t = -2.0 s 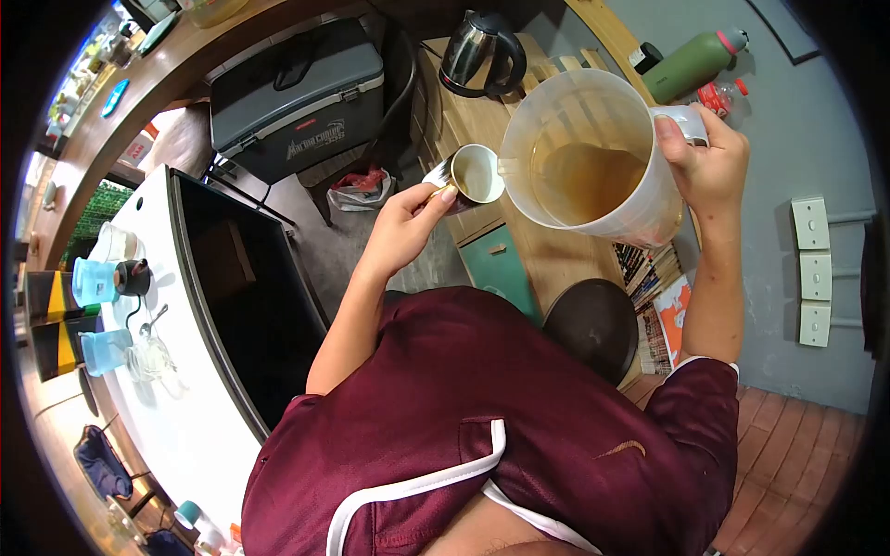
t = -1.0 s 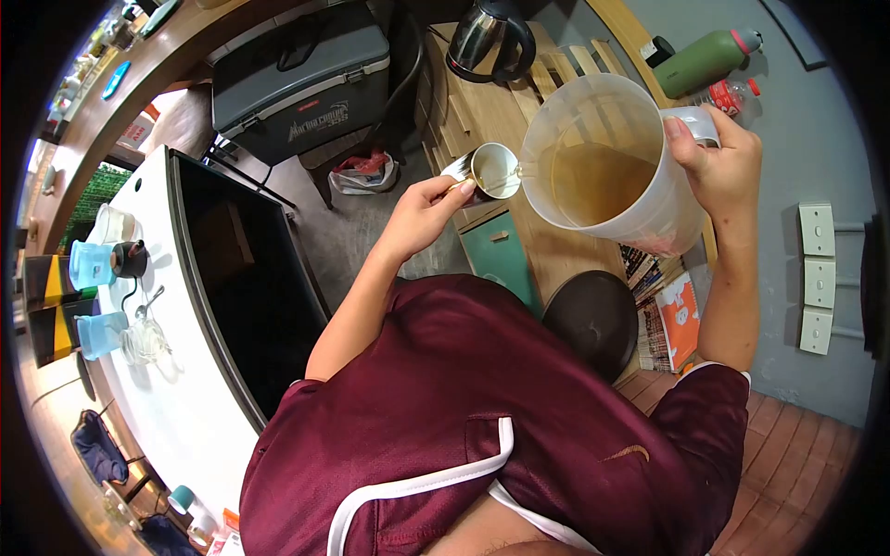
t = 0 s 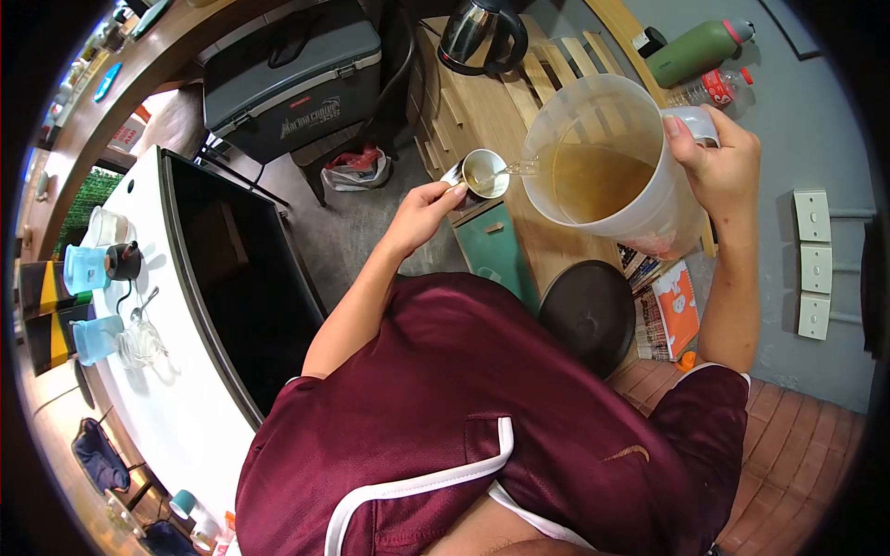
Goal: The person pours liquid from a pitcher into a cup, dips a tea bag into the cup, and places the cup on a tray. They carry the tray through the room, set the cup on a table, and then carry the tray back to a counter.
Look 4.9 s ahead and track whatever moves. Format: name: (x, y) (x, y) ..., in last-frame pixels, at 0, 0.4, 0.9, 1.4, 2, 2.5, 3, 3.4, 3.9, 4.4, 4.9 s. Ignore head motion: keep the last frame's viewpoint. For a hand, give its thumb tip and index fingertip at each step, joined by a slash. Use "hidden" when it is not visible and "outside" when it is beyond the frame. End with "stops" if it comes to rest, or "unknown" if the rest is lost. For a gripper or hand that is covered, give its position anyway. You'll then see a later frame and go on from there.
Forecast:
translucent plastic pitcher with pink print: (612, 165) (615, 170) (627, 176) (632, 176) (631, 175) (630, 177) (627, 175) (622, 173) (622, 174) (620, 176) (609, 176)
white and dark cup with gold handle: (480, 178) (480, 185) (500, 182) (481, 184) (513, 178) (509, 182) (501, 184) (503, 178) (485, 182) (507, 177) (495, 176)
left hand: (462, 185)/(461, 203) (462, 192)/(461, 211) (478, 189)/(475, 213) (463, 192)/(460, 212) (495, 185)/(485, 210) (490, 190)/(487, 210) (482, 191)/(480, 210) (484, 184)/(478, 207) (467, 187)/(469, 205) (485, 184)/(477, 209) (475, 183)/(472, 207)
right hand: (662, 118)/(680, 123) (666, 122)/(682, 127) (674, 132)/(689, 135) (678, 135)/(692, 139) (677, 131)/(690, 139) (674, 134)/(689, 143) (666, 133)/(682, 139) (663, 129)/(679, 135) (665, 128)/(679, 135) (661, 132)/(676, 138) (668, 137)/(676, 142)

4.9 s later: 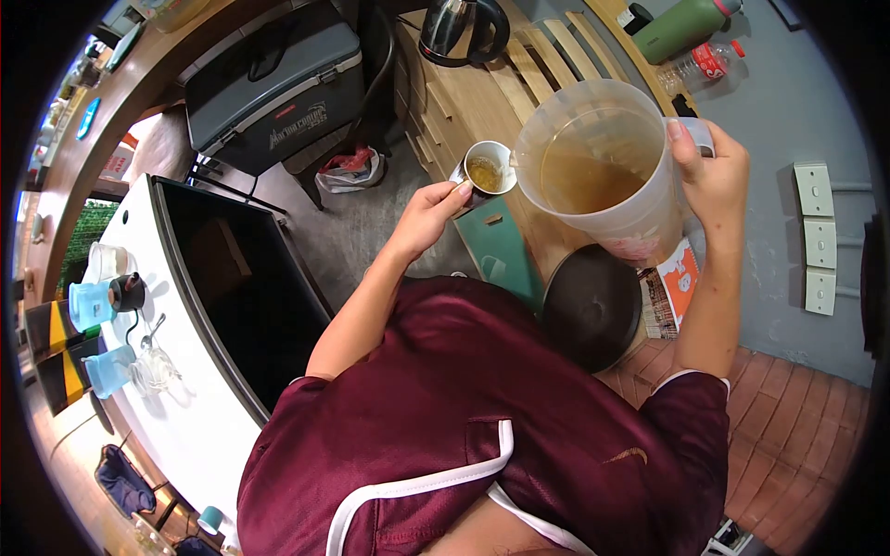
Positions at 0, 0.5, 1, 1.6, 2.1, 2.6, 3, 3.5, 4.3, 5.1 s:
translucent plastic pitcher with pink print: (602, 170) (616, 186) (603, 191) (605, 205) (602, 208) (602, 208) (602, 208) hidden hidden hidden
white and dark cup with gold handle: (487, 172) (472, 159) (470, 160) (501, 180) (494, 176) (311, 121) (215, 100) outside outside outside
left hand: (467, 183)/(466, 206) (449, 170)/(451, 196) (448, 175)/(444, 202) (478, 190)/(469, 219) (469, 183)/(465, 214) (286, 141)/(294, 171) (197, 123)/(211, 144) (194, 9)/(208, 21) outside outside
right hand: (662, 123)/(671, 126) (698, 173)/(683, 182) (651, 220)/(638, 217) (643, 239)/(630, 238) (674, 246)/(672, 252) (488, 103)/(499, 105) (376, 28)/(383, 29) outside outside outside

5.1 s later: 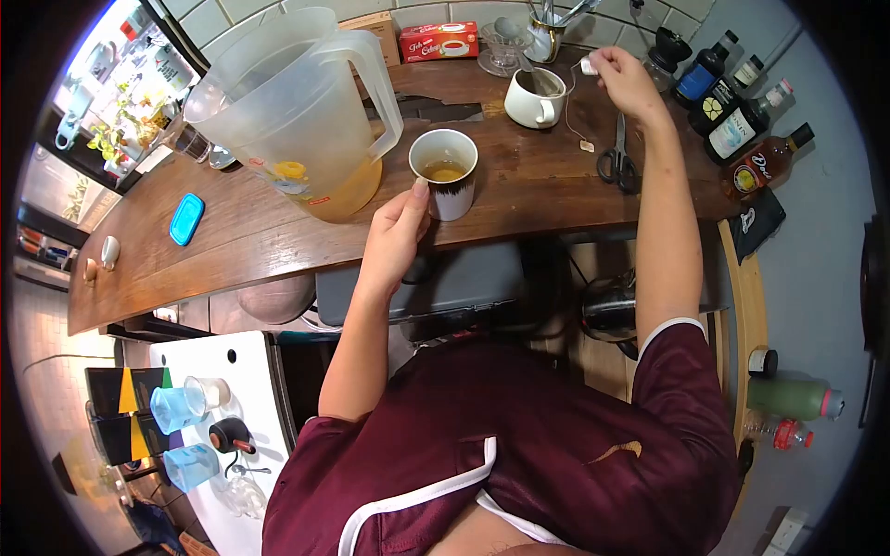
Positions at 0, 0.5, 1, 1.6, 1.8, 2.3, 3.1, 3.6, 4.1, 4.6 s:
white and dark cup with gold handle: (445, 172) (445, 173) (443, 172) (445, 171) (445, 172) (444, 173) (446, 172) (466, 167) stops
tea bag with string and tag: hidden hidden (544, 86) (540, 82) (541, 84) (457, 143) (455, 165) (458, 165) (458, 157) (478, 160)
left hand: (420, 180)/(432, 214) (419, 181)/(431, 215) (423, 184)/(429, 219) (420, 189)/(430, 217) (415, 189)/(427, 218) (415, 192)/(425, 219) (420, 193)/(429, 208) (442, 187)/(450, 194) (446, 182)/(446, 201) (441, 181)/(439, 204)
right hand: (590, 53)/(588, 57) (564, 130)/(572, 122) (585, 73)/(588, 79) (566, 35)/(572, 38) (564, 3)/(562, 2) (468, 71)/(472, 70) (533, 114)/(531, 109) (575, 177)/(563, 169) (518, 172)/(512, 106) (516, 95)/(509, 50)

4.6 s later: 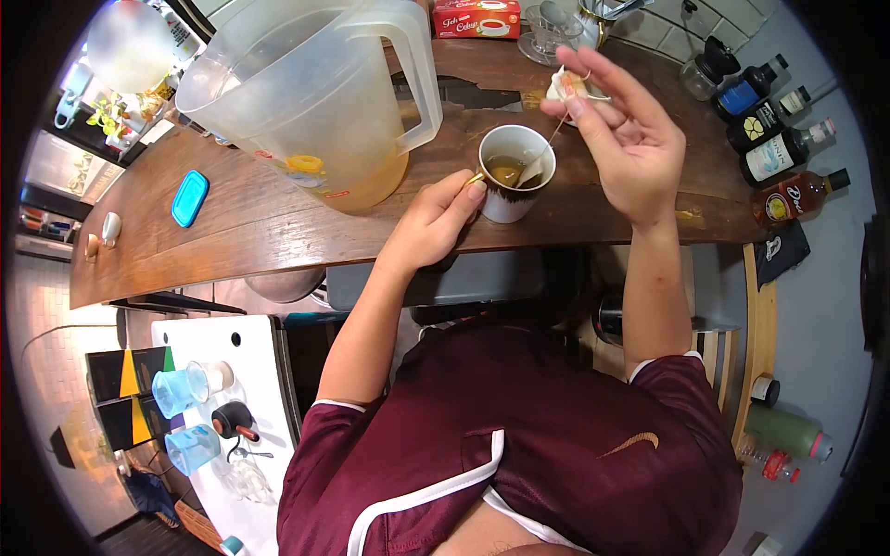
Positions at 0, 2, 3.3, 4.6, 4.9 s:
tea bag with string and tag: (530, 172) (511, 177) (510, 178) (511, 188) (516, 185)
left hand: (478, 183)/(472, 206) (479, 180)/(471, 203) (499, 206)/(475, 202) (502, 222)/(497, 200) (502, 218)/(495, 201)
right hand: (582, 102)/(580, 49) (540, 125)/(532, 70) (543, 136)/(540, 86) (555, 114)/(550, 56) (542, 132)/(537, 81)

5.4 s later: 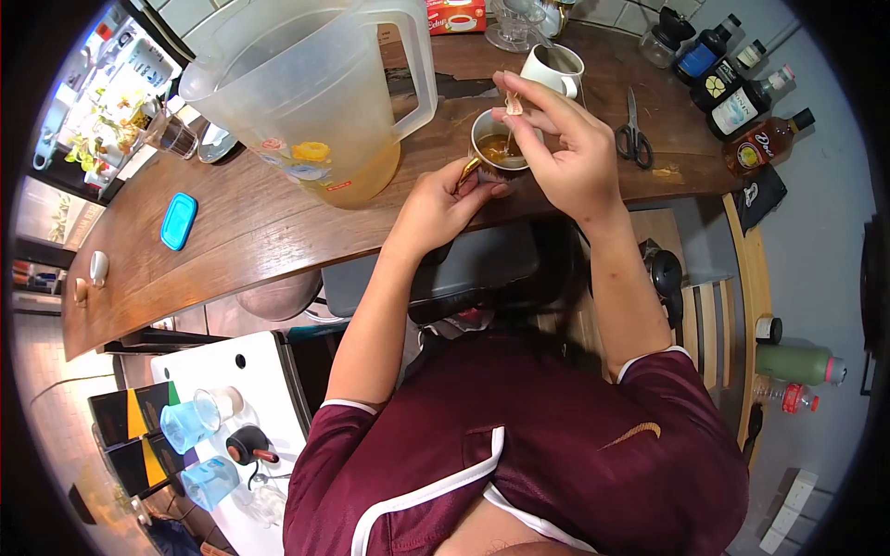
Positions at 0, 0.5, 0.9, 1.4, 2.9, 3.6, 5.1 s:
tea bag with string and tag: (506, 150) (504, 148) (491, 137) (488, 134) (520, 140) (514, 148) (502, 151)
right hand: (522, 116)/(510, 78) (527, 95)/(520, 56) (524, 79)/(521, 35) (519, 76)/(521, 33) (530, 76)/(522, 35) (523, 96)/(512, 58) (518, 103)/(505, 73)

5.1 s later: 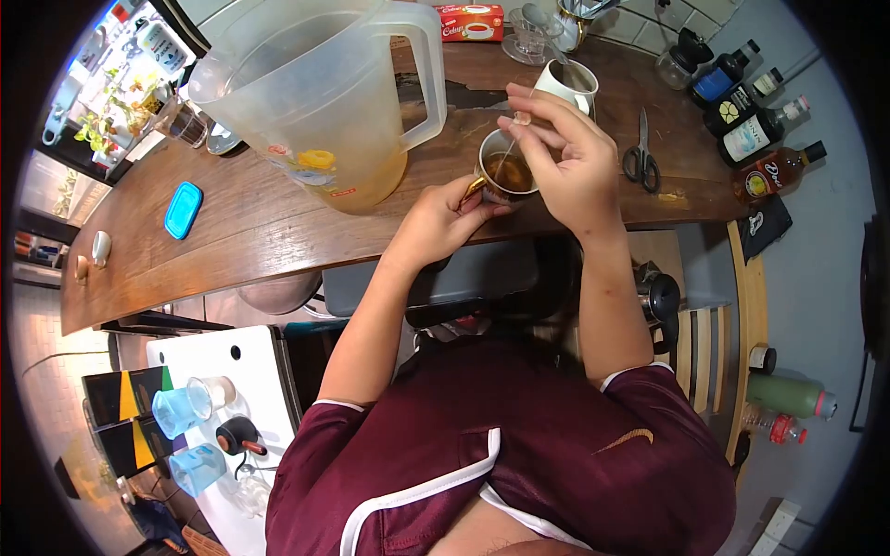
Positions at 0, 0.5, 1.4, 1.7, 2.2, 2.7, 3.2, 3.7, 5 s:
white and dark cup with gold handle: (508, 168) (510, 165) (508, 165) (509, 164) (509, 166) (509, 164) (525, 161) (546, 141) (512, 150)
tea bag with string and tag: (508, 171) (516, 160) (507, 166) (512, 167) (515, 168) (508, 162) (536, 140) (576, 112) (577, 77)
left hand: (493, 205)/(498, 188) (494, 203)/(492, 189) (498, 201)/(475, 196) (499, 200)/(475, 196) (499, 202)/(479, 196) (498, 199)/(484, 191) (516, 191)/(482, 194) (543, 166)/(505, 171) (514, 178)/(481, 193)
right hand: (527, 123)/(517, 91) (539, 102)/(534, 76) (540, 101)/(532, 76) (541, 110)/(533, 87) (543, 115)/(535, 88) (549, 112)/(541, 94) (581, 67)/(574, 42) (617, 28)/(614, 8) (606, 28)/(601, 17)

